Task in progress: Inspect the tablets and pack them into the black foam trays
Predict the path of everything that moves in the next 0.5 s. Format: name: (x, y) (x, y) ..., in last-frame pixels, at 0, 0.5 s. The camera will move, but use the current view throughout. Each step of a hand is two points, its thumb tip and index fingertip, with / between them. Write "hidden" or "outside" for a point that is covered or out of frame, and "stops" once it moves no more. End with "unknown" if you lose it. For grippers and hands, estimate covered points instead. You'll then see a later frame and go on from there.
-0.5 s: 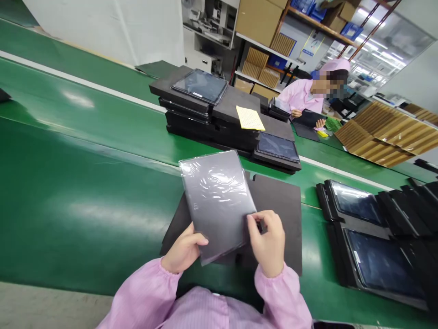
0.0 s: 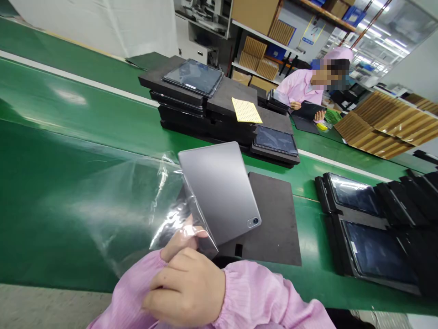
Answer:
clear protective film: (140, 215) (162, 199)
right hand: (139, 297)/(146, 311) (208, 268)/(205, 283)

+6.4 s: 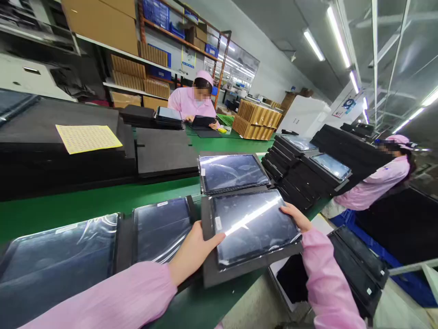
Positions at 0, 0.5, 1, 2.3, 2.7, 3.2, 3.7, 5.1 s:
silver-backed tablet: (255, 224) (277, 199) (279, 199) hidden hidden (271, 201) stops
black foam tray: (245, 208) (264, 189) (267, 188) hidden hidden (241, 193) stops
black foam tray: (123, 251) (123, 251) (123, 251) (95, 279) (113, 282) (122, 279) (127, 274) (133, 328)
clear protective film: (58, 265) (58, 265) (58, 265) outside hidden outside outside outside
left hand: (225, 230)/(214, 224) (264, 208)/(250, 205) (254, 223)/(244, 209) outside outside outside outside outside
right hand: (274, 206)/(272, 206) (279, 184)/(281, 181) (269, 191)/(274, 186) (107, 227)/(104, 228) (65, 286)/(111, 261) (82, 232)/(108, 220) (18, 214)/outside (186, 227)/(186, 223)

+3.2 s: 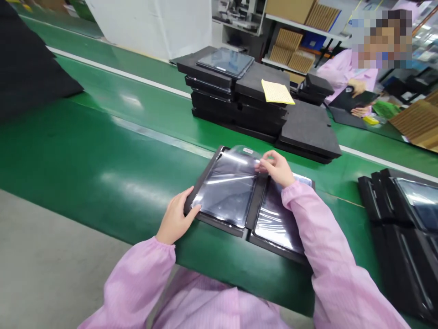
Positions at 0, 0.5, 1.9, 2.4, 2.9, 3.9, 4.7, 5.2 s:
black foam tray: (255, 203) (248, 201) (246, 236) (248, 238) (249, 237) (252, 224) stops
clear protective film: (229, 183) (211, 172) (225, 209) (185, 218) (184, 222) (214, 205) stops
clear protective film: (282, 215) (282, 215) (282, 215) (282, 215) (282, 215) (285, 249) (321, 268) (286, 231)
left hand: (197, 204)/(193, 188) (197, 202)/(190, 188) (202, 245)/(203, 256) (191, 270)/(196, 278) (194, 272)/(196, 282) (257, 256)/(251, 212) (257, 270)/(249, 225) (250, 250)/(254, 219)
right hand: (254, 158)/(264, 158) (235, 130)/(232, 126) (300, 202)/(297, 199) (300, 202)/(298, 200) (299, 200)/(298, 199) (325, 264)/(322, 279) (375, 251)/(373, 251) (286, 179)/(281, 178)

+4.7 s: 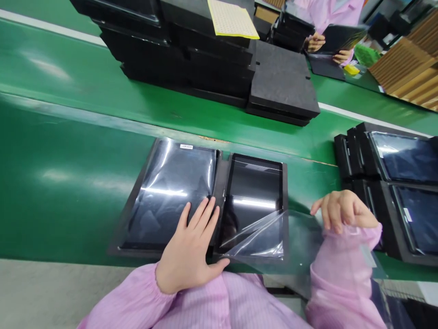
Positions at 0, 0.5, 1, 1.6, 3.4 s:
dark-screened tablet: (171, 196) (171, 196) (171, 196) (171, 196) (167, 205)
clear protective film: (294, 242) (250, 212) (223, 202) (247, 201) hidden
left hand: (231, 254)/(221, 209) (222, 236)/(224, 203) (219, 235)/(225, 203) (230, 230)/(224, 202) (150, 189)/(142, 180)
right hand: (349, 222)/(345, 215) (253, 152)/(246, 152) (267, 144)/(251, 137) (269, 213)/(277, 199) (206, 206)/(216, 189)

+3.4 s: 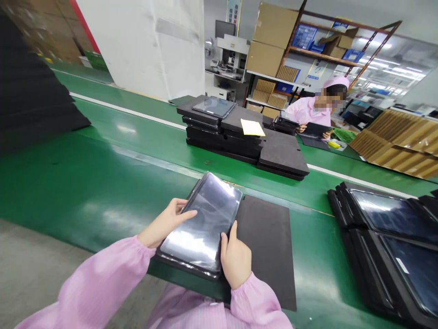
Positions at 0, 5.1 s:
dark-screened tablet: (202, 224) (272, 195)
clear protective film: (202, 224) (269, 196)
left hand: (199, 208)/(189, 205) (277, 156)/(266, 168)

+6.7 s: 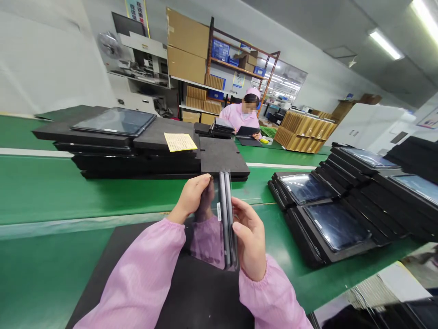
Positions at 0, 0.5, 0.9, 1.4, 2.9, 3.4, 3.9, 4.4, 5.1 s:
dark-screened tablet: (214, 221) (213, 220) (213, 219) (211, 220) (212, 218) (209, 218) (209, 219) (213, 228) (220, 234)
dark-screened tablet: (231, 221) (230, 220) (230, 219) (228, 216) (230, 214) (226, 216) (226, 218) (231, 228) (249, 235)
clear protective film: (209, 223) (210, 222) (209, 221) (207, 222) (208, 220) (206, 220) (206, 221) (210, 229) (220, 234)
left hand: (210, 177)/(204, 189) (211, 175)/(204, 190) (210, 175)/(203, 189) (209, 174)/(202, 189) (207, 176)/(202, 189) (206, 175)/(201, 188) (207, 176)/(200, 188) (213, 180)/(205, 194) (225, 190)/(227, 196)
right hand: (230, 222)/(229, 201) (231, 222)/(229, 200) (228, 226)/(228, 198) (214, 251)/(223, 196) (217, 249)/(225, 194) (225, 260)/(224, 195) (226, 257)/(221, 196) (225, 245)/(223, 195) (231, 221)/(229, 218)

